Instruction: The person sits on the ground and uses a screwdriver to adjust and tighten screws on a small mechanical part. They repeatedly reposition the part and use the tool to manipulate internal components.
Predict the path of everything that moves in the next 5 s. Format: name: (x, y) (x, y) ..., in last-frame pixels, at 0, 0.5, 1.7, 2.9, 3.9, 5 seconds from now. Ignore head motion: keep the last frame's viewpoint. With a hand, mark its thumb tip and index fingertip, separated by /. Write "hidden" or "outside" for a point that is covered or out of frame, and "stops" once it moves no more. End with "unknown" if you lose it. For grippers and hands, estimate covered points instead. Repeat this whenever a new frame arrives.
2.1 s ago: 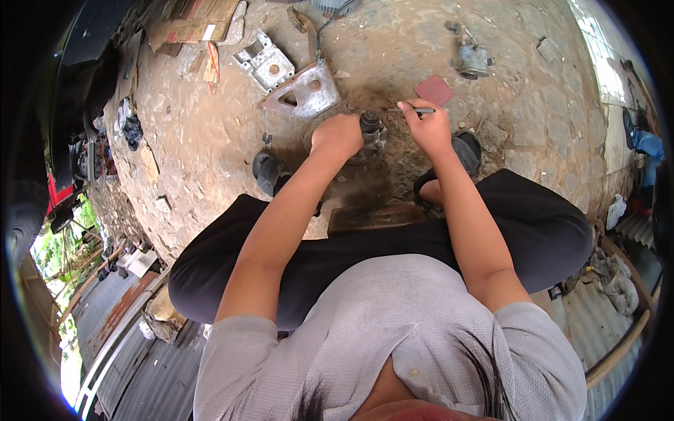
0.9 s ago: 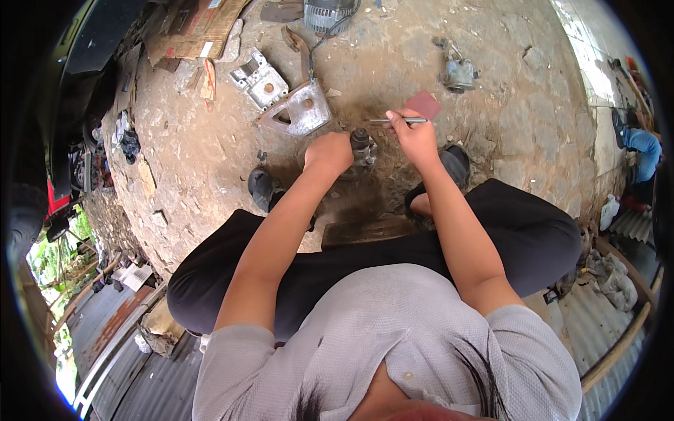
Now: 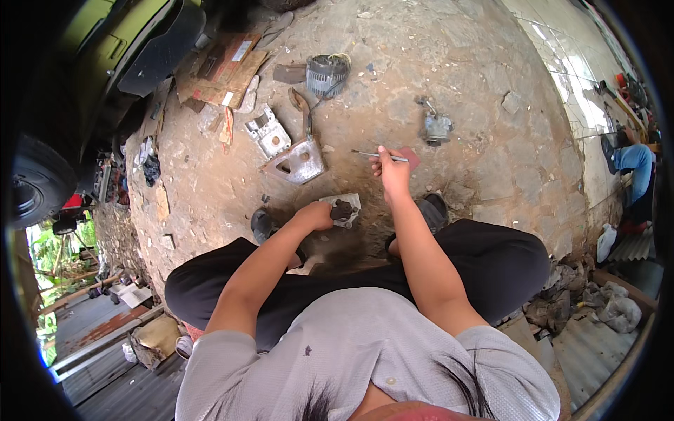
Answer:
silver metal gearbox with dark lever arm: (341, 210) (343, 189) (325, 165) (348, 159) stops
thin metal screwdriver: (380, 156) (382, 147) (371, 152) (377, 162) (373, 143) (384, 141)
left hand: (326, 225)/(326, 220) (320, 190)/(323, 188) (298, 155)/(309, 131) (346, 132)/(315, 113) (334, 139)/(312, 125) (334, 139)/(313, 125)
right hand: (380, 147)/(375, 152) (383, 139)/(377, 143) (362, 148)/(366, 149) (376, 159)/(376, 159) (370, 139)/(367, 141) (377, 137)/(377, 139)

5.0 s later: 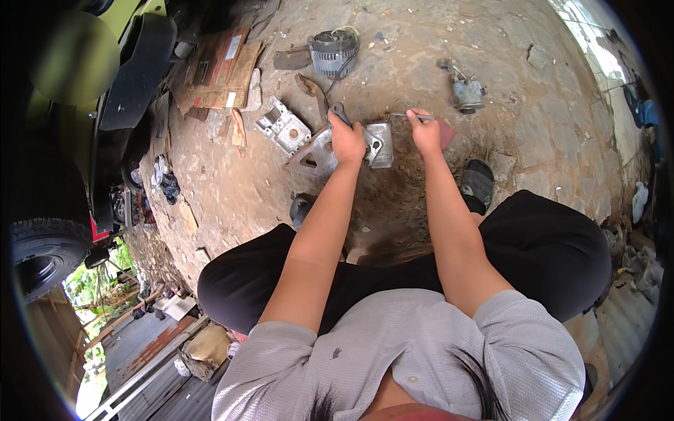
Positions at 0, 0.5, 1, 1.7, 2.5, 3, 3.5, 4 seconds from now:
silver metal gearbox with dark lever arm: (375, 145) (373, 150) (373, 147) (374, 153) (371, 146) (375, 146) (372, 157) (372, 162)
thin metal screwdriver: (411, 116) (384, 118) (390, 125) (381, 129) (428, 101) (467, 127) (463, 131) (437, 136)
square of red sandpaper with pale back: (445, 134) (445, 134) (445, 134) (445, 134) (445, 134) (436, 135) (430, 142) (386, 144)
left hand: (356, 122)/(330, 111) (341, 112)/(329, 109) (340, 112)/(327, 110) (342, 110)/(328, 112) (348, 118)/(326, 113) (355, 127)/(332, 116) (350, 154)/(329, 139) (348, 143)/(345, 137)
right hand: (403, 113)/(403, 114) (370, 122)/(371, 124) (376, 120)/(378, 125) (366, 134)/(371, 135) (416, 104)/(423, 110) (438, 135)/(448, 120) (437, 137)/(442, 124) (406, 144)/(391, 133)

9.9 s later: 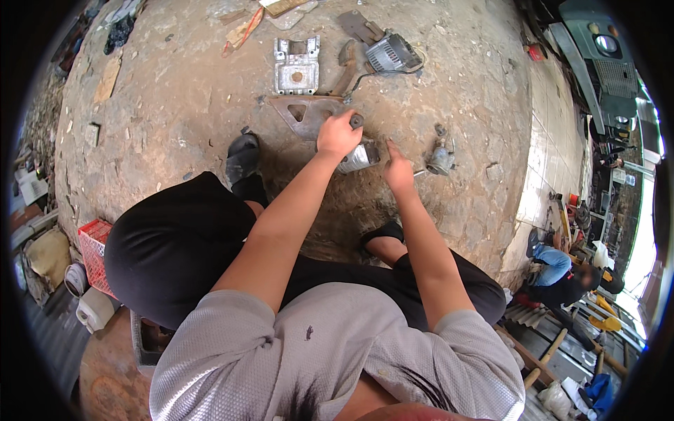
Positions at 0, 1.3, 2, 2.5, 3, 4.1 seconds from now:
square of red sandpaper with pale back: hidden (385, 152) (371, 152) (371, 152) (369, 155) (369, 157)
left hand: (358, 126)/(355, 114) (359, 124)/(362, 109) (365, 125)/(368, 111) (374, 105)/(374, 93) unknown
right hand: (390, 163)/(384, 144) (384, 164)/(380, 142) (379, 167)/(376, 141) (370, 170)/(366, 146) stops

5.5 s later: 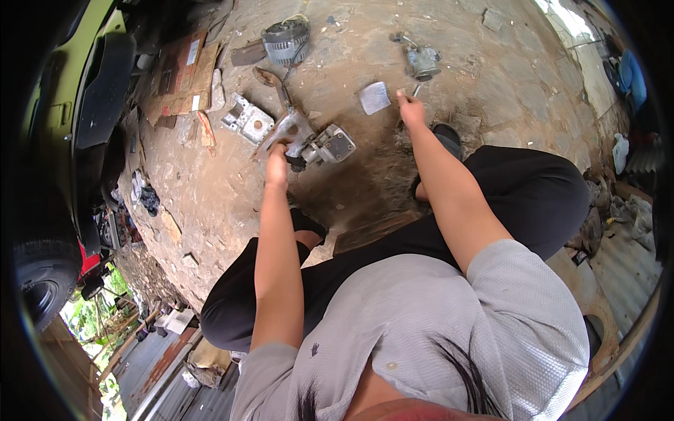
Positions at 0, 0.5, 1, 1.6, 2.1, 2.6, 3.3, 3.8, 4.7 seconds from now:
silver metal gearbox with dark lever arm: (329, 146) (325, 151) (336, 147) (347, 162) (345, 162) (348, 152) (349, 147) (351, 140) (349, 148)
thin metal screwdriver: (414, 96) (411, 96) (397, 100) (380, 102) (367, 112) (366, 119) (369, 128) (374, 121) (383, 111)
left hand: (284, 147)/(291, 141) (291, 163)/(297, 166) (311, 166)/(309, 169) (323, 173)/(319, 150) (317, 169)/(317, 152) (318, 144)/(321, 129) (313, 135)/(314, 127) (313, 126)/(310, 126) (321, 134)/(313, 135)
right hand: (396, 93)/(403, 97) (406, 100)/(418, 100) (400, 87)/(401, 94) (383, 87)/(382, 95) (360, 95)/(369, 102) (357, 130)/(367, 125) (364, 127)/(371, 129) (366, 119)/(374, 118) (372, 114)/(381, 114)

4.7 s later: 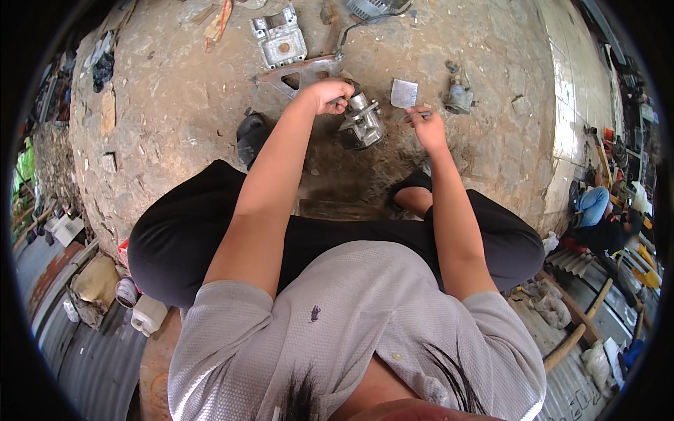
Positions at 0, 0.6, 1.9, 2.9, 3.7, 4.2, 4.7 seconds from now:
thin metal screwdriver: (418, 115) (418, 117) (405, 122) (400, 125) (414, 116) (415, 129) (412, 131)
left hand: (352, 96)/(346, 92) (336, 106)/(339, 96) (339, 104)/(340, 97) (337, 103)/(342, 97) (342, 102)/(344, 96) (350, 96)/(347, 97) (372, 92)/(364, 91)
right hand: (408, 111)/(411, 115) (406, 111)/(406, 114) (408, 114)/(403, 120) (408, 116)/(404, 122) (418, 108)/(413, 113) (413, 114)/(414, 125) (417, 123)/(418, 127)

